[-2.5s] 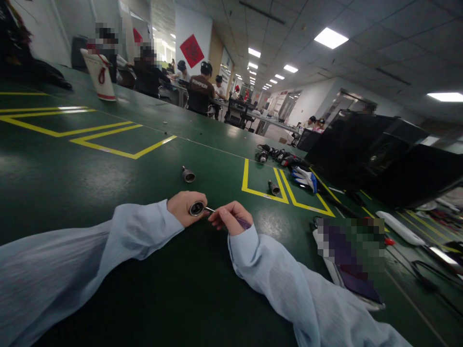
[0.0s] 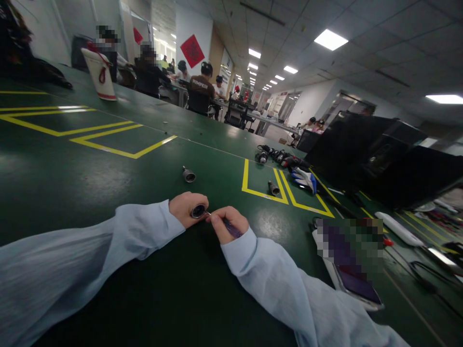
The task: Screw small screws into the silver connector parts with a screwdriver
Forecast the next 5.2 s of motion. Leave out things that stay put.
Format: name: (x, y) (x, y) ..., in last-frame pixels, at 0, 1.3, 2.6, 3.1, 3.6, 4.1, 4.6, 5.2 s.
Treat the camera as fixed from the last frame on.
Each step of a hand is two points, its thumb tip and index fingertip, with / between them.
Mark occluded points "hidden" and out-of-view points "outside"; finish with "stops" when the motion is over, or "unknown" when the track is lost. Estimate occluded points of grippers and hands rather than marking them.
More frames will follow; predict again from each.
purple-handled screwdriver: (226, 225) (229, 215) (228, 226) (224, 215) (242, 204) hidden hidden (229, 219)
silver connector part: (199, 210) (195, 205) (192, 202) (207, 205) (227, 191) (260, 180) (261, 182) (247, 170)
silver connector part: (189, 174) (189, 174) (189, 174) (189, 174) (189, 174) (189, 174) (190, 177) (195, 197)
left hand: (209, 214)/(202, 214) (206, 209)/(201, 210) (210, 206)/(200, 205) (205, 214)/(218, 188) (208, 205)/(209, 176) (196, 177)/(191, 158) (198, 183)/(199, 169) (207, 207)/(198, 199)
right hand: (213, 217)/(209, 222) (219, 208)/(216, 217) (219, 221)/(211, 226) (205, 219)/(215, 214) (228, 197)/(235, 198) (261, 180)/(262, 178) (263, 185)/(265, 181) (225, 210)/(212, 218)

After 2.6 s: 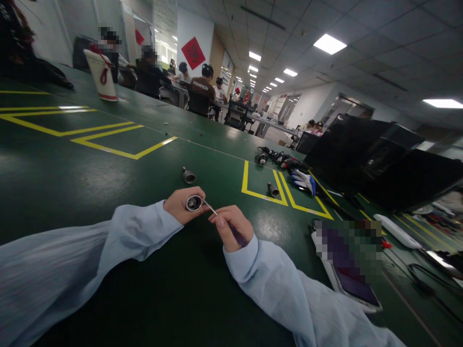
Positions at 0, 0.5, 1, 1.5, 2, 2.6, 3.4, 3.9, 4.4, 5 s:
purple-handled screwdriver: (229, 227) (225, 215) (242, 205) hidden hidden (230, 220) (233, 223) (230, 230) (234, 218) (229, 218)
silver connector part: (194, 202) (208, 206) (228, 192) (260, 181) (261, 183) (245, 161) stops
silver connector part: (189, 176) (189, 176) (189, 176) (189, 176) (191, 178) (196, 198) (200, 221) (199, 219) (199, 215) (197, 211)
left hand: (210, 206)/(201, 205) (206, 215)/(218, 189) (209, 206)/(210, 177) (197, 178)/(192, 159) (199, 184)/(199, 170) (207, 207)/(199, 199) (211, 228)/(204, 223) (210, 225)/(203, 222) (212, 222)/(204, 219) (212, 218)/(202, 215)
right hand: (220, 221)/(212, 226) (206, 219)/(216, 215) (229, 198)/(235, 199) (261, 182)/(262, 179) (262, 186)/(265, 182) (226, 210)/(213, 218) (223, 218)/(224, 224) (219, 224)/(220, 231) (225, 215)/(226, 217) (224, 214)/(225, 216)

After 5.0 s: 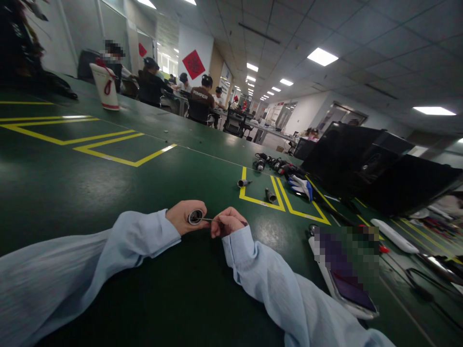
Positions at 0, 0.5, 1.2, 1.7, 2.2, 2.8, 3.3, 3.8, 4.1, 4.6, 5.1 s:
purple-handled screwdriver: (226, 223) (225, 222) (226, 224) (224, 221) (223, 221) (227, 228) (223, 222) (224, 223) (223, 219) (224, 230) (221, 234)
right hand: (220, 219)/(222, 221) (217, 219)/(218, 222) (216, 217)/(217, 221) (219, 217)/(219, 221) (218, 215)/(218, 219) (215, 213)/(215, 227) (222, 210)/(221, 220) (219, 212)/(217, 223) (223, 209)/(220, 219) (213, 217)/(211, 231) (208, 225)/(206, 236)

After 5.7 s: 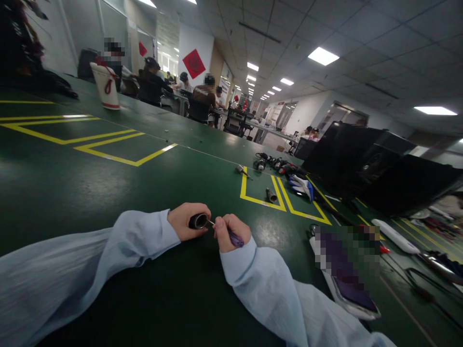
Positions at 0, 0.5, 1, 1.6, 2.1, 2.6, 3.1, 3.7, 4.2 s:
purple-handled screwdriver: (229, 234) (229, 229) (230, 227) (230, 223) (228, 222) (229, 220) (231, 214) (217, 214) (245, 196)
silver connector part: (198, 221) (196, 221) (195, 223) (195, 220) (195, 219) (194, 216) (190, 205) (202, 209) (235, 187)
left hand: (207, 229)/(207, 224) (206, 226)/(202, 226) (204, 227)/(202, 229) (205, 225)/(203, 227) (206, 224)/(202, 225) (209, 223)/(201, 222) (208, 211)/(197, 209) (207, 213)/(212, 207) (207, 202)/(209, 181)
right hand: (217, 221)/(215, 236) (218, 214)/(215, 232) (219, 212)/(216, 228) (222, 208)/(219, 223) (228, 207)/(223, 220) (224, 207)/(220, 220) (235, 202)/(228, 213) (200, 218)/(207, 212) (236, 192)/(240, 192)

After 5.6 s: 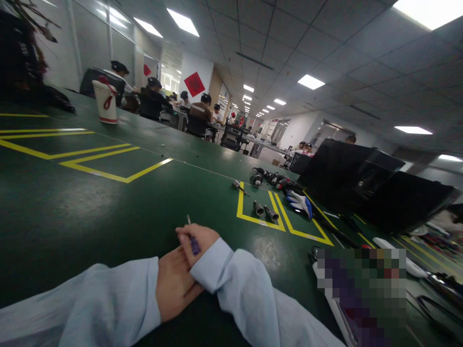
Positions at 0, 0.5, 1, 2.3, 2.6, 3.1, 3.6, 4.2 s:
purple-handled screwdriver: (193, 240) (213, 219) (226, 206) (221, 267) (219, 266) (223, 266) (248, 257) (241, 253)
silver connector part: (238, 186) (229, 191) (219, 197) (207, 261) (207, 258) (204, 254) (202, 251) (204, 249)
left hand: (205, 279)/(219, 257) (203, 276)/(220, 251) (211, 243)/(212, 234) (208, 250)/(216, 252) (213, 252)/(218, 249) (209, 256)/(218, 258) (197, 239)/(208, 241) (202, 255)/(213, 235)

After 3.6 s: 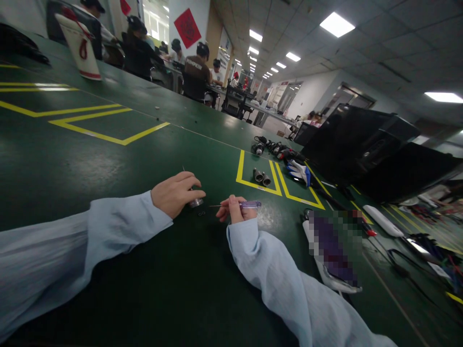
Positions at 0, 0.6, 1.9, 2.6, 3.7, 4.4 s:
left hand: (192, 191)/(203, 195) (197, 205)/(208, 190) (202, 193)/(207, 187) (199, 200)/(206, 188) (204, 192)/(211, 187) (207, 195)/(212, 190)
right hand: (231, 193)/(223, 205) (222, 195)/(218, 207) (221, 196)/(217, 208) (227, 198)/(225, 204) (217, 202)/(212, 200) (216, 202)/(212, 201)

